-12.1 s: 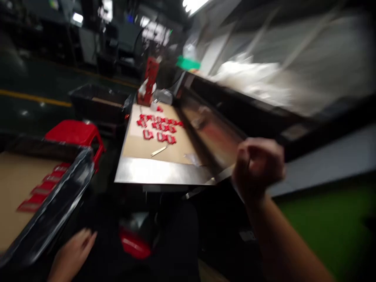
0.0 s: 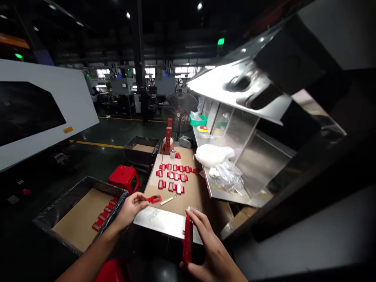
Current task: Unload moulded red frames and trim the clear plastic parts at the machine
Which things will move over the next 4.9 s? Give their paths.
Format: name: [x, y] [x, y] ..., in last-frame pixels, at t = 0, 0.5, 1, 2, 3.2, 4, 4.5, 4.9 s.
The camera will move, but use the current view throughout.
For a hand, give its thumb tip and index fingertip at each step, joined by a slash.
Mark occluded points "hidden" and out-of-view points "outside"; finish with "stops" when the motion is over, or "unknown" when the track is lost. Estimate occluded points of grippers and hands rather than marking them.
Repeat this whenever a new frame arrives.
red moulded frame: [154, 199] [191, 113] [200, 105] [154, 126] [145, 150] [155, 181] stops
red moulded frame: [187, 240] [226, 168] [222, 137] [207, 105] [171, 137] [185, 188] stops
left hand: [150, 202]/[148, 198] [174, 119]/[194, 117] [182, 110]/[199, 111] [145, 128]/[156, 124] [140, 151]/[145, 151] [155, 179]/[154, 178] [152, 198]/[153, 197] [155, 207]/[155, 208]
right hand: [191, 257]/[187, 210] [253, 170]/[216, 151] [245, 132]/[212, 124] [225, 101]/[198, 97] [181, 131]/[165, 131] [184, 188]/[186, 180] [196, 209]/[202, 210] [193, 207]/[197, 209]

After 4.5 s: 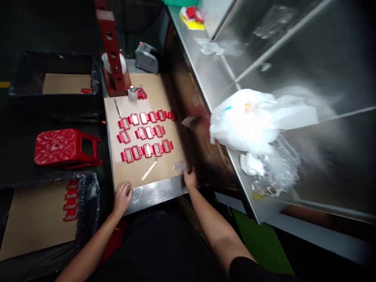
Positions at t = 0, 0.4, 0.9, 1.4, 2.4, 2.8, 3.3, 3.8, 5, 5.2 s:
clear plastic inserts: [180, 167] [179, 166] [179, 167] [180, 167] [184, 189] [193, 235] outside outside outside outside
left hand: [132, 188]/[132, 184] [142, 201]/[141, 198] [140, 198]/[138, 195] [141, 197]/[139, 194] [173, 192]/[170, 188] [193, 242]/[188, 231] outside outside unknown
right hand: [185, 168]/[189, 165] [181, 167]/[184, 166] [181, 167]/[183, 166] [182, 168]/[183, 168] [187, 186]/[186, 185] [196, 232]/[194, 228] outside outside unknown

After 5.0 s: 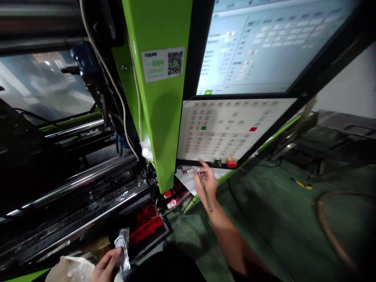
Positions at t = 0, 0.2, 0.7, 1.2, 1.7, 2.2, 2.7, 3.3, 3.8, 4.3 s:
clear plastic inserts: [110, 260] [124, 247] [118, 255] [88, 249] [22, 240] outside outside outside outside outside
thin metal rod with white tip: [205, 190] [192, 169] [185, 175] [143, 202] [40, 268] outside [13, 258] outside outside outside
right hand: [195, 173]/[197, 172] [189, 156]/[189, 152] [185, 161]/[185, 157] unknown

